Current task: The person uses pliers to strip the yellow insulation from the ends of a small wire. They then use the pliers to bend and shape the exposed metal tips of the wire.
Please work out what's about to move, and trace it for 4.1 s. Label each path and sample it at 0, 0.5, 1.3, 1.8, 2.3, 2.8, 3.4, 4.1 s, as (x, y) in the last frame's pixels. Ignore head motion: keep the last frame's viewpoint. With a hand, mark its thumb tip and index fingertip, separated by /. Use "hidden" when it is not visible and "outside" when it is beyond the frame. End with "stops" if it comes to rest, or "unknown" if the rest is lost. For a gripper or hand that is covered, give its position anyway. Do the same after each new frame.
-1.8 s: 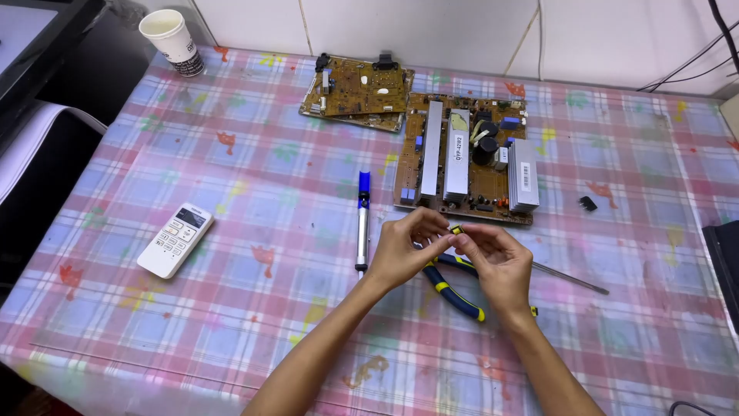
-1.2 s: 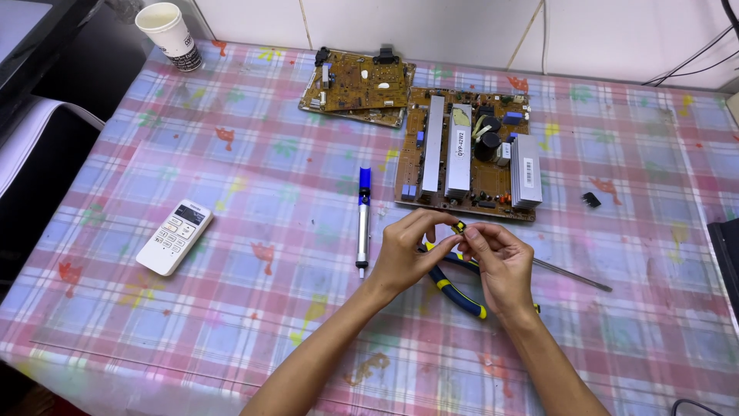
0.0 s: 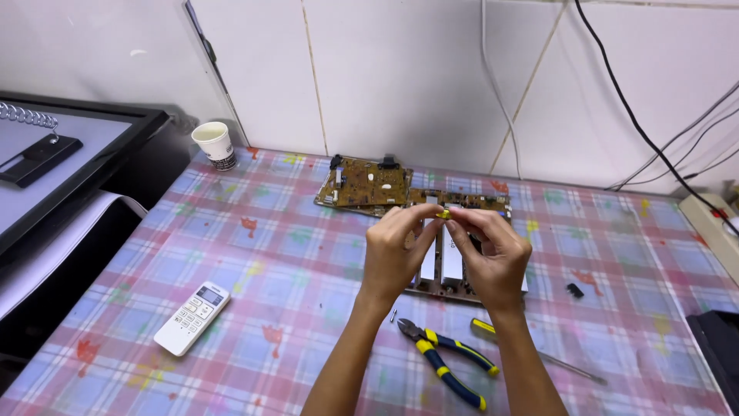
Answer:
small yellow and black transformer: (445, 214) (464, 222) (466, 217) (466, 213) (470, 218) (469, 220) (470, 224) (464, 222)
left hand: (440, 219)/(443, 209) (458, 224)/(462, 216) (454, 219)/(463, 220) (459, 217)/(468, 221) (462, 223)/(470, 225) (464, 225)/(470, 229) (469, 227)/(474, 236) (459, 226)/(462, 229)
right hand: (451, 219)/(452, 211) (469, 230)/(471, 223) (470, 226)/(473, 223) (468, 223)/(472, 221) (471, 227)/(474, 224) stops

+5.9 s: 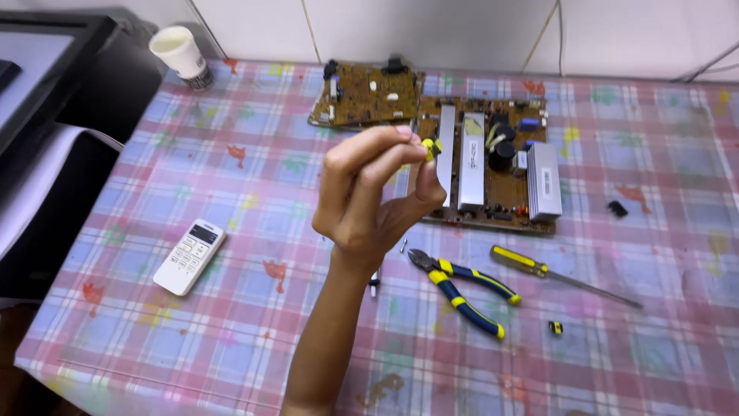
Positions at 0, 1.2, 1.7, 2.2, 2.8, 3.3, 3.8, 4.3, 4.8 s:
small yellow and black transformer: (431, 148) (425, 139) (431, 139) (470, 152) (489, 153) (490, 155) (499, 160) (503, 169) (508, 186)
left hand: (420, 154)/(419, 148) (414, 145)/(406, 141) (418, 138)/(419, 137) (459, 153)/(453, 148) (479, 165)/(477, 156) (475, 157)/(477, 160) (498, 173)/(481, 161) (504, 186)/(488, 163) (510, 200)/(495, 190)

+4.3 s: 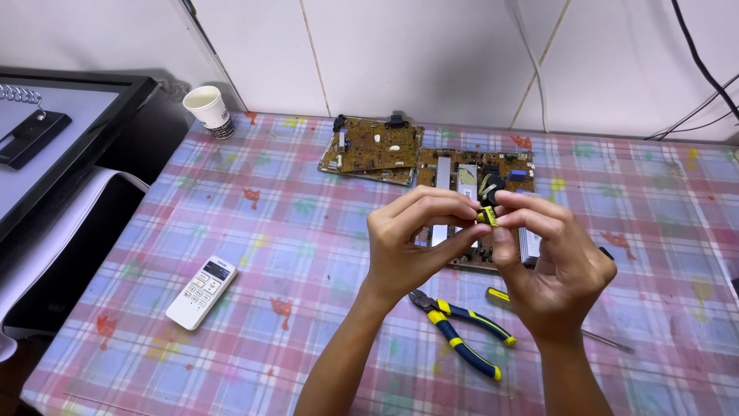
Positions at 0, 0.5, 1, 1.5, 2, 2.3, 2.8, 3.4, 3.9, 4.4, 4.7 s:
small yellow and black transformer: (486, 216) (491, 230) (491, 217) (486, 211) (496, 220) (498, 222) (504, 212) (491, 225) (489, 237) (479, 228) (472, 218)
strip of yellow insulating tape: hidden hidden hidden hidden hidden hidden hidden hidden (509, 236) (494, 235) (486, 242)
left hand: (487, 230)/(473, 211) (492, 242)/(479, 233) (485, 236)/(476, 222) (474, 224)/(476, 215) (482, 231)/(484, 221) (484, 231)/(486, 222) (501, 228)/(487, 210) (499, 241)/(461, 210) (489, 248)/(459, 219) (478, 240)/(455, 213) (474, 229)/(456, 206)
right hand: (503, 220)/(505, 223) (510, 231)/(510, 234) (507, 224)/(512, 223) (492, 224)/(502, 220) (508, 222)/(519, 226) (516, 218)/(522, 222) (517, 219)/(530, 224) (511, 235)/(527, 240) (532, 233)/(547, 240) (520, 246)/(531, 219) (497, 260)/(509, 208)

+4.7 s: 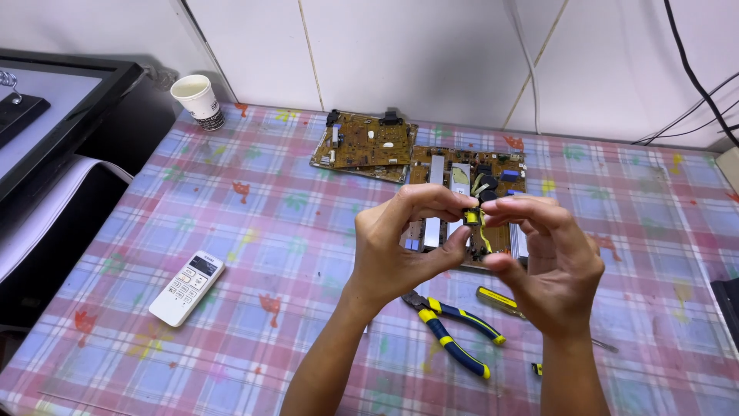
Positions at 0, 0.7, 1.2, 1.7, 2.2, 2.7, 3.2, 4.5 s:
small yellow and black transformer: (471, 216) (484, 215) (461, 194) (469, 199) (478, 205) (471, 205) (453, 220) (419, 298)
strip of yellow insulating tape: (485, 240) (507, 201) (488, 195) (503, 197) (513, 198) (555, 187) (525, 204) hidden
left hand: (473, 227)/(456, 204) (483, 233)/(469, 191) (468, 205)/(454, 191) (467, 209)/(466, 189) (481, 213)/(474, 198) (478, 215)/(470, 200) (452, 225)/(449, 207) (420, 302)/(416, 297)
right hand: (495, 259)/(507, 207) (503, 203)/(508, 202) (478, 200)/(485, 193) (492, 197)/(495, 196) (499, 197)/(505, 197) (552, 187)/(560, 186) (524, 202)/(532, 196) (582, 276)/(579, 262)

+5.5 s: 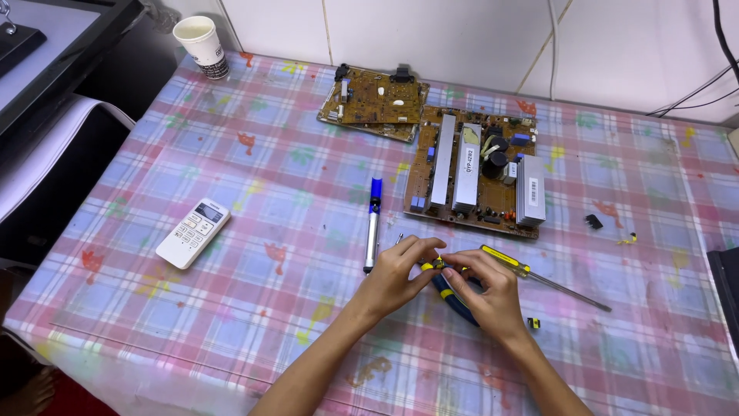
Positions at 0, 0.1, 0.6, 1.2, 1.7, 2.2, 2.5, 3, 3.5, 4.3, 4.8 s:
small yellow and black transformer: (439, 262) (439, 264) (446, 262) (455, 257) (448, 264) (425, 243) (421, 237) (402, 220) stops
blue and yellow cutting pliers: (451, 287) (451, 287) (451, 287) (451, 287) (451, 287) (448, 276) (445, 278) (449, 264) (469, 243) (453, 264) (437, 279)
left hand: (436, 268)/(444, 246) (437, 270)/(445, 244) (442, 266)/(444, 258) (407, 232)/(396, 199) (445, 271)/(446, 261) (426, 250)/(424, 239) (421, 244)/(418, 235) (398, 226)/(400, 216) stops
right hand: (446, 268)/(442, 257) (443, 270)/(441, 258) (447, 269)/(447, 257) (462, 262)/(461, 254) (456, 267)/(451, 260) (439, 304)/(459, 265) (439, 306)/(460, 278) (445, 282)/(456, 283) (479, 285)/(474, 269) (472, 296)/(437, 277) (457, 308)/(419, 301)

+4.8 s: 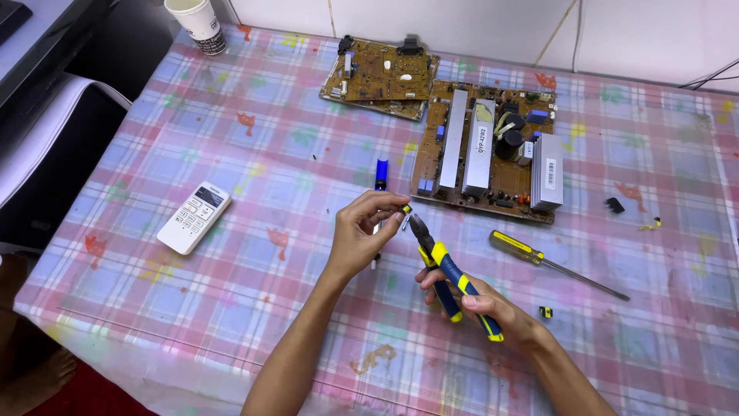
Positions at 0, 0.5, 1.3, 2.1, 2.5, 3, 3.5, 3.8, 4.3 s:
small yellow and black transformer: (406, 209) (406, 211) (403, 165) (409, 153) (405, 150) (408, 154) (407, 140) stops
blue and yellow cutting pliers: (445, 267) (443, 267) (421, 215) (422, 207) (417, 207) (420, 207) (426, 210) (433, 211) (452, 239)
left hand: (402, 215)/(407, 201) (401, 216)/(408, 200) (442, 237)/(410, 209) (445, 251)/(397, 199) (440, 261)/(406, 195) (443, 257)/(409, 204) (451, 254)/(418, 204) (455, 259)/(422, 207) (422, 224)/(415, 201)
right hand: (465, 300)/(425, 291) (457, 294)/(439, 289) (407, 230)/(407, 235) (410, 232)/(405, 226) (407, 229)/(403, 212) (411, 229)/(405, 217) (415, 228)/(411, 217) (416, 219)/(417, 219) (445, 256)/(460, 224)

